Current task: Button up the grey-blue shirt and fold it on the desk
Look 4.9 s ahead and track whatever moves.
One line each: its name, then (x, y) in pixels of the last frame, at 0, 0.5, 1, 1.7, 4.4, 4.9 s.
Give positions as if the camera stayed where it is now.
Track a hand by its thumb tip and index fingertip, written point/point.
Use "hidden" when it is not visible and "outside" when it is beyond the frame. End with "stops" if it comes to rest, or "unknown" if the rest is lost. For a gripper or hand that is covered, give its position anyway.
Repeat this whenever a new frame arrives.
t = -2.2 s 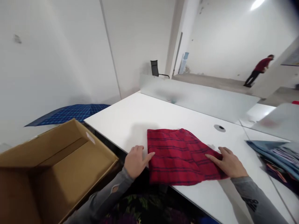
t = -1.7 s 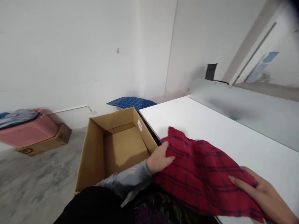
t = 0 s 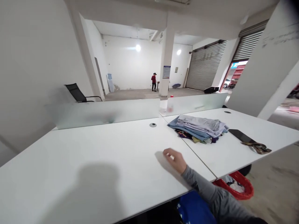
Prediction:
grey-blue button-up shirt: (202, 123) (203, 121) (199, 117) (148, 157) (146, 153) (143, 155)
right hand: (167, 154)/(164, 154) (202, 123)/(208, 126) (172, 118)/(171, 120) (177, 160)/(174, 158) (179, 114)/(180, 107) (158, 141)/(153, 140)

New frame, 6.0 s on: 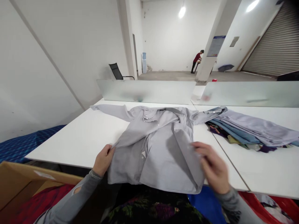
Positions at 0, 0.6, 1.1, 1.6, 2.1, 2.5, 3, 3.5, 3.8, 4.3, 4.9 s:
grey-blue button-up shirt: (158, 146) (158, 146) (159, 148) (160, 142) (161, 140) (161, 138) (156, 139) (157, 138) (161, 138) (162, 141) (160, 140)
left hand: (115, 147)/(113, 152) (118, 159)/(120, 156) (127, 140)/(128, 138) (136, 117)/(134, 118) (145, 108)/(146, 109) (153, 103)/(153, 101) (129, 115)/(129, 114) (146, 111)/(144, 111) (151, 112)/(150, 112) (159, 116)/(159, 115) (183, 180)/(179, 165)
right hand: (197, 161)/(191, 156) (200, 166)/(195, 164) (198, 147)/(199, 142) (183, 123)/(183, 124) unknown

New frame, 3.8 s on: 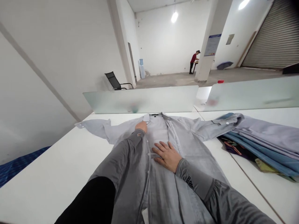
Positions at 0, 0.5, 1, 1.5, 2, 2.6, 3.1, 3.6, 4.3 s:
grey-blue button-up shirt: (160, 162) (162, 169) (157, 171) (151, 165) (148, 163) (152, 166) (156, 186) (157, 190) (156, 187)
left hand: (146, 126)/(145, 125) (156, 133)/(156, 131) outside/(188, 218) outside/(174, 210) outside (166, 219)/outside outside (93, 211)/(90, 202) outside
right hand: (155, 159)/(152, 149) (166, 142)/(162, 139) (162, 141)/(161, 136) (164, 126)/(165, 128) unknown

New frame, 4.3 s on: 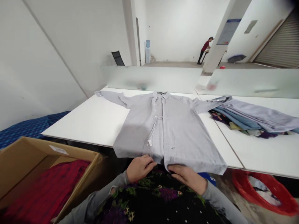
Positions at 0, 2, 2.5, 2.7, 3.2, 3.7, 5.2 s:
left hand: (155, 163)/(152, 165) (169, 165)/(170, 164) (157, 160)/(155, 164) (121, 153)/(118, 155) (122, 154)/(121, 157) (125, 127)/(126, 126) (154, 103)/(153, 100)
right hand: (173, 172)/(167, 169) (163, 100)/(162, 99) (162, 110)/(161, 107) (165, 140)/(161, 134) (174, 162)/(164, 153) (172, 135)/(166, 129) (177, 106)/(175, 104)

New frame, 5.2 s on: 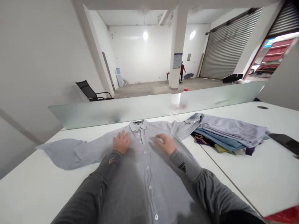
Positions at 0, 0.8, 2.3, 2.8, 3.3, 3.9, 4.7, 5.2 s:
left hand: (129, 139)/(128, 133) (149, 143)/(148, 136) (67, 155)/(62, 154) unknown
right hand: (156, 139)/(154, 137) (224, 95)/(220, 93) (138, 151)/(136, 143) (138, 152)/(136, 144) (138, 152)/(137, 144) (154, 129)/(155, 128) unknown

